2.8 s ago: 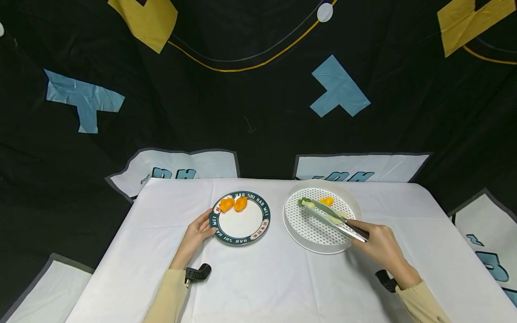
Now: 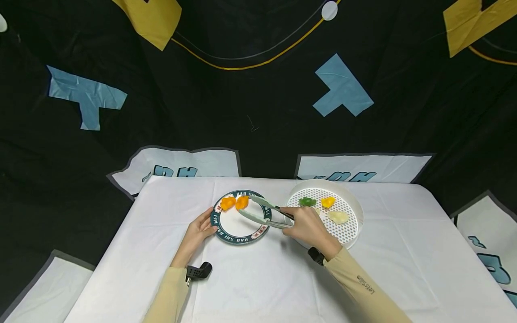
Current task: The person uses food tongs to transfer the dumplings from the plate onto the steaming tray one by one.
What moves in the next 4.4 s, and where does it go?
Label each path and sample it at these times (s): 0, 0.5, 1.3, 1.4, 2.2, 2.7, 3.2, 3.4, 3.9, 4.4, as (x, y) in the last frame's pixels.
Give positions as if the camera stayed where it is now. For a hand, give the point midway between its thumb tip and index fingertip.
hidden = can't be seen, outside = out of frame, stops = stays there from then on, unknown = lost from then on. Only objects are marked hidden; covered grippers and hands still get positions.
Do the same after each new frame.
green-tipped metal food tongs: (267, 214) (263, 211) (261, 209) (261, 210) (287, 210) (315, 216) (337, 226) (348, 231) (357, 237) (356, 237)
orange dumpling: (242, 203) (242, 203) (241, 203) (241, 203) (262, 199) (289, 201) (311, 210) (321, 213) (330, 218) (323, 222)
right hand: (277, 218) (270, 213) (268, 212) (268, 213) (295, 216) (323, 223) (346, 234) (356, 239) (365, 244) (364, 244)

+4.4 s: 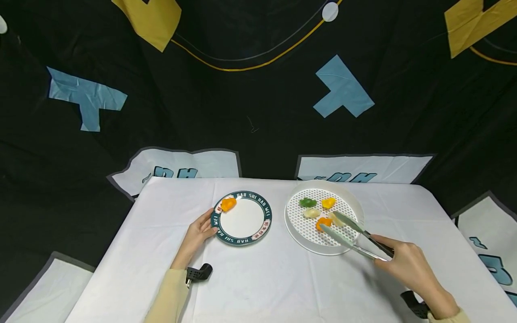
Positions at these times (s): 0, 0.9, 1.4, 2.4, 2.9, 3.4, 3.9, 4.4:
green-tipped metal food tongs: (357, 239) (316, 226) (287, 224) (249, 218) (245, 214) (245, 212) (251, 211) (279, 215)
orange dumpling: (229, 205) (229, 205) (229, 205) (229, 205) (229, 205) (228, 204) (230, 200) (256, 201)
right hand: (365, 246) (324, 231) (295, 231) (256, 222) (253, 221) (253, 217) (259, 216) (287, 222)

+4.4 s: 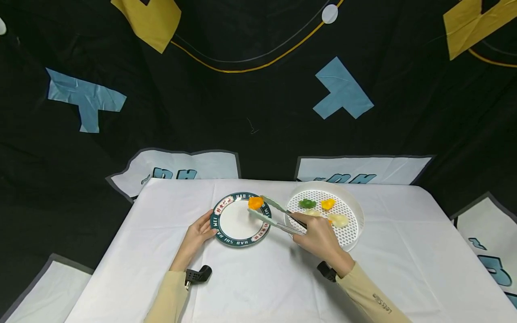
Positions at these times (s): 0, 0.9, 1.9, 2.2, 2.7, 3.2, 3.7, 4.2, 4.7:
green-tipped metal food tongs: (279, 216) (325, 231) (335, 238) (329, 234) (310, 224) (284, 223) (259, 227) (255, 230) (256, 230)
orange dumpling: (255, 203) (299, 211) (307, 224) stops
right hand: (287, 223) (333, 238) (342, 245) (337, 240) (318, 232) (292, 230) (269, 234) (265, 236) (263, 239)

